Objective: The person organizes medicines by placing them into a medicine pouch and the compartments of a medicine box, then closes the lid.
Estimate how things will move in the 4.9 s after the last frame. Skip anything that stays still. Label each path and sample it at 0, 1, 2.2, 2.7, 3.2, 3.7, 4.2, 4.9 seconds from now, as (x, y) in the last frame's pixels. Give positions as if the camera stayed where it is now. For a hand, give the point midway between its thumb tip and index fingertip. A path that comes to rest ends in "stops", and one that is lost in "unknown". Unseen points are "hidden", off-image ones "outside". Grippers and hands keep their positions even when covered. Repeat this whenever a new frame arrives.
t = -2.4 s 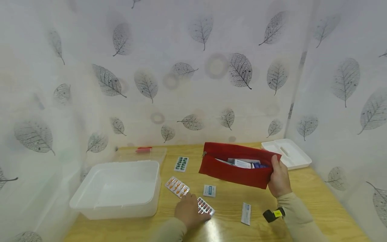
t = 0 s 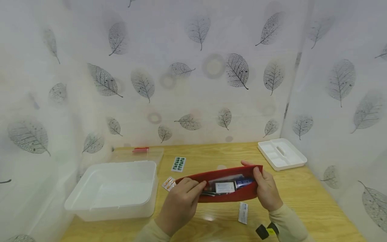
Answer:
red zippered medicine pouch: (221, 184) (220, 185) (242, 173) (244, 173) (243, 174) (241, 174) (239, 176) (233, 180)
blister pack of dark red capsules: (206, 188) hidden (223, 169) (224, 169) (223, 171) (222, 172) (220, 174) (214, 178)
blister pack of green capsules: (178, 164) (178, 164) (178, 164) (178, 164) (180, 161) (180, 162) (183, 156) (186, 148)
left hand: (203, 186) (207, 196) (181, 162) (178, 166) (179, 168) (176, 169) (181, 162) (178, 155)
right hand: (248, 165) (247, 167) (274, 155) (276, 156) (275, 157) (272, 158) (270, 159) (262, 163)

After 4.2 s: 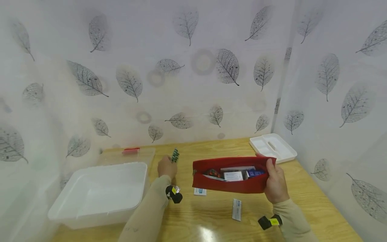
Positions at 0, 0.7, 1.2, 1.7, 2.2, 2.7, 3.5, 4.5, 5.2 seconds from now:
red zippered medicine pouch: (232, 175) (226, 178) (224, 182) (223, 183) (224, 183) (221, 183) (221, 182) (217, 187) (210, 186)
blister pack of green capsules: (175, 157) (176, 150) (206, 181) (206, 188) (209, 188) (209, 186) (209, 184) hidden hidden
left hand: (172, 162) (168, 156) (194, 174) (196, 181) (196, 183) (197, 183) (199, 182) (195, 186) (190, 188)
right hand: (262, 156) (255, 160) (252, 162) (250, 163) (251, 163) (250, 164) (250, 163) (248, 165) (246, 162)

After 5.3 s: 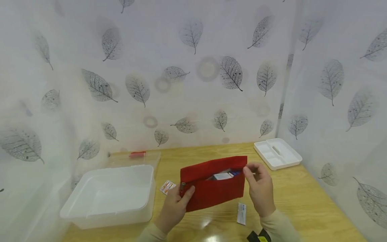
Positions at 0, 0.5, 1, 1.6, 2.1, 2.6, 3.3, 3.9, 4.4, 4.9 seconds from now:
red zippered medicine pouch: (213, 184) (219, 177) (220, 180) (216, 182) (215, 185) (206, 186) (195, 191) (194, 193) (197, 191) (185, 186)
left hand: (195, 187) (205, 193) (203, 193) (192, 199) (190, 198) (181, 196) (163, 196) (157, 190) (159, 179) (152, 177)
right hand: (243, 168) (196, 197) (201, 198) (194, 205) (200, 202) (211, 195) (233, 181) (238, 174) (228, 174) (214, 174)

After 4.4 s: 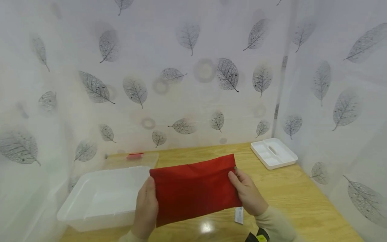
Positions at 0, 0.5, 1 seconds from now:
red zippered medicine pouch: (195, 190) (183, 186) (159, 183)
left hand: (156, 180) (149, 178) (119, 180)
right hand: (225, 173) (211, 174) (188, 172)

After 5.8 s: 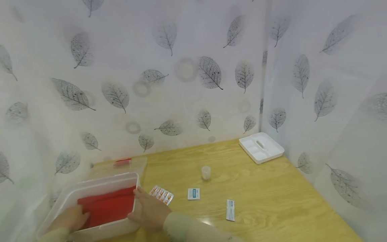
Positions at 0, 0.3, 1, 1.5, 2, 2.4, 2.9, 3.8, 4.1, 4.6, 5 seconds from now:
white compartment tray with handle: (261, 147) (261, 147) (261, 147) (260, 148) (259, 151) (256, 159) (253, 165) (248, 159) (235, 158) (206, 190) (197, 205)
right hand: (132, 201) (172, 176) (255, 163) (259, 162) (254, 167) (247, 176) (251, 167) (253, 158) (240, 157) (210, 184) (199, 199)

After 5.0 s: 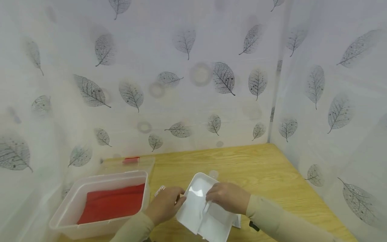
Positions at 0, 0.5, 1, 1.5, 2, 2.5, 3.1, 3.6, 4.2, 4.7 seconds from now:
white compartment tray with handle: (207, 208) (198, 220) (196, 230) (196, 229) (196, 226) (198, 224) stops
small translucent plastic cup: (213, 175) (213, 175) (213, 175) (213, 175) (213, 175) (213, 175) (213, 175) (214, 177) (214, 177) (216, 184)
left hand: (185, 197) (176, 215) (171, 229) (175, 228) (175, 230) (179, 230) stops
right hand: (208, 202) (200, 218) (193, 227) (210, 213) (211, 205) (213, 200) (224, 177) (213, 176) (213, 176) (213, 186)

